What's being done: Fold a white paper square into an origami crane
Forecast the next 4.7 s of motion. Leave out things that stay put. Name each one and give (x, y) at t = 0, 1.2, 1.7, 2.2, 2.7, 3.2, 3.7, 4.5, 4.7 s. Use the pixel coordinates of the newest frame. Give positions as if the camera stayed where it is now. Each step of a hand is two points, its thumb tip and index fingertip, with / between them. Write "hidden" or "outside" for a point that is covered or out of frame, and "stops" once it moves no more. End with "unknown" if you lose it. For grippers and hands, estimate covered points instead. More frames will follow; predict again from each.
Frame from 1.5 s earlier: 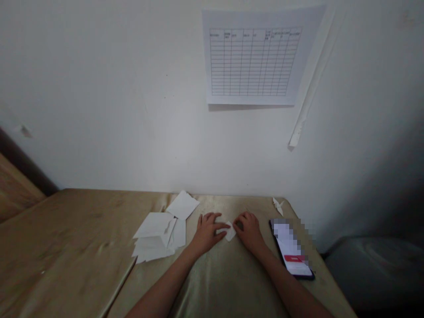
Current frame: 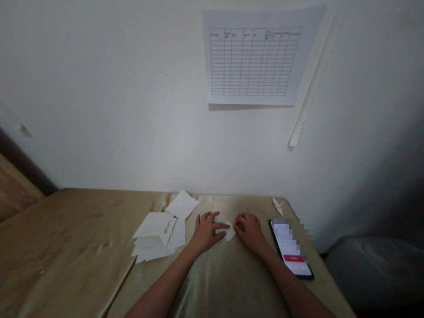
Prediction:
right hand: (235, 226)/(235, 227) (229, 241)/(233, 227) (234, 230)/(234, 226) (236, 223)/(235, 224) (234, 228)/(232, 223) (230, 233)/(231, 228) (235, 232)/(230, 225) stops

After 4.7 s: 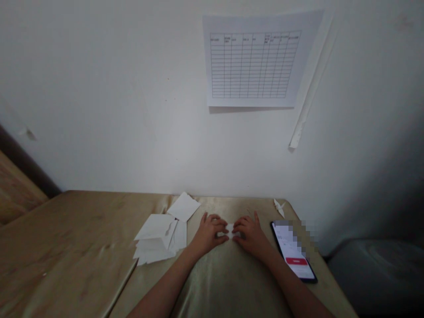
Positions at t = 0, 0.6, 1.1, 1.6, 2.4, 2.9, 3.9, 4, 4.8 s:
left hand: (228, 239)/(229, 235) (229, 242)/(230, 234) (230, 236)/(230, 235) (229, 234)/(230, 233) (227, 233)/(229, 233) (227, 233)/(228, 233) (228, 236)/(229, 233) (229, 236)/(229, 233) (225, 228)/(224, 230)

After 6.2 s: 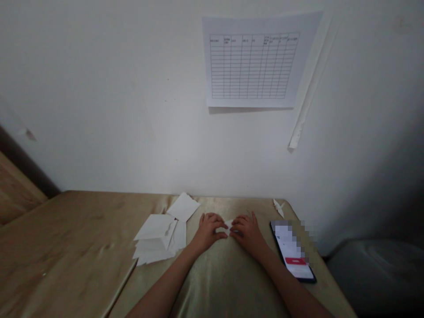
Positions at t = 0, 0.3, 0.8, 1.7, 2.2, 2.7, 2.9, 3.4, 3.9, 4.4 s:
left hand: (228, 237)/(228, 230) (227, 237)/(229, 231) (226, 230)/(227, 229) (226, 229)/(226, 230) (226, 228)/(225, 229) (225, 229)/(225, 229) (225, 229)/(225, 229) (225, 229)/(225, 229) (226, 231)/(228, 227) (227, 232)/(228, 227)

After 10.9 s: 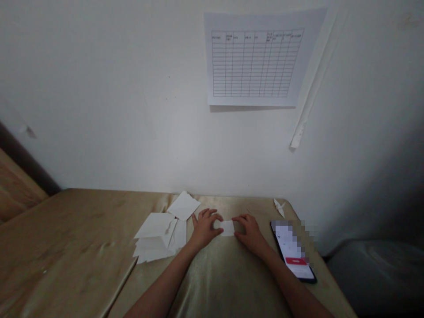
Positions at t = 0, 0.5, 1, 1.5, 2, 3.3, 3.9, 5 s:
small folded white paper square: (227, 228) (226, 227) (229, 219) (230, 224) (230, 227) (231, 228) (230, 228) (228, 230)
left hand: (221, 231)/(222, 221) (222, 229)/(222, 221) (221, 225)/(221, 217) (224, 226)/(226, 221) (225, 228)/(227, 224) (229, 238)/(227, 226) (227, 234)/(228, 226) (225, 242)/(228, 229)
right hand: (238, 234)/(233, 220) (234, 232)/(233, 231) (242, 225)/(240, 225) (237, 225)/(231, 224) (236, 227)/(232, 224) (244, 225)/(236, 224) (239, 225)/(234, 225) (235, 228)/(234, 231)

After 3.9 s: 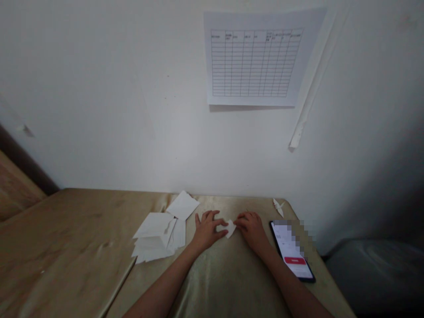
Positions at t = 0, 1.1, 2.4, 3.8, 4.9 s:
left hand: (226, 234)/(227, 226) (224, 241)/(228, 229) (225, 244)/(227, 229) (227, 244)/(229, 233) (230, 244)/(230, 231)

